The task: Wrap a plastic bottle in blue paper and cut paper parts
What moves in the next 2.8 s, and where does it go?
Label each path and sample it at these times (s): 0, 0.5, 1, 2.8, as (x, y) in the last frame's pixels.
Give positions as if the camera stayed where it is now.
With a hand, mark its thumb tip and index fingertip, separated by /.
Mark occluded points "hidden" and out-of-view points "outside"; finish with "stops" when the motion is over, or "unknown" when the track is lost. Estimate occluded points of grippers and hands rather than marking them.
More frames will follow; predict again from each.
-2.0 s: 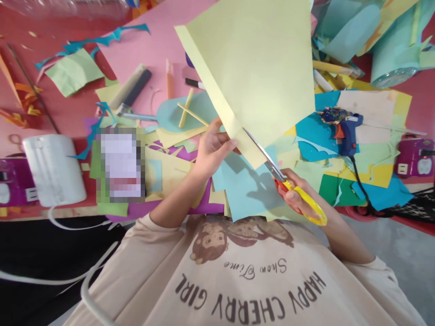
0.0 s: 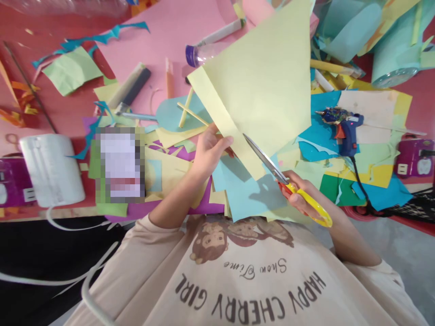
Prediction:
pale yellow paper sheet: (257, 91) (267, 104) (271, 103) (264, 108)
left hand: (236, 136)/(232, 130) (237, 135)/(236, 128) (244, 142)/(241, 126) (243, 138)/(236, 136)
right hand: (285, 195)/(276, 184) (298, 200)/(286, 190) unknown

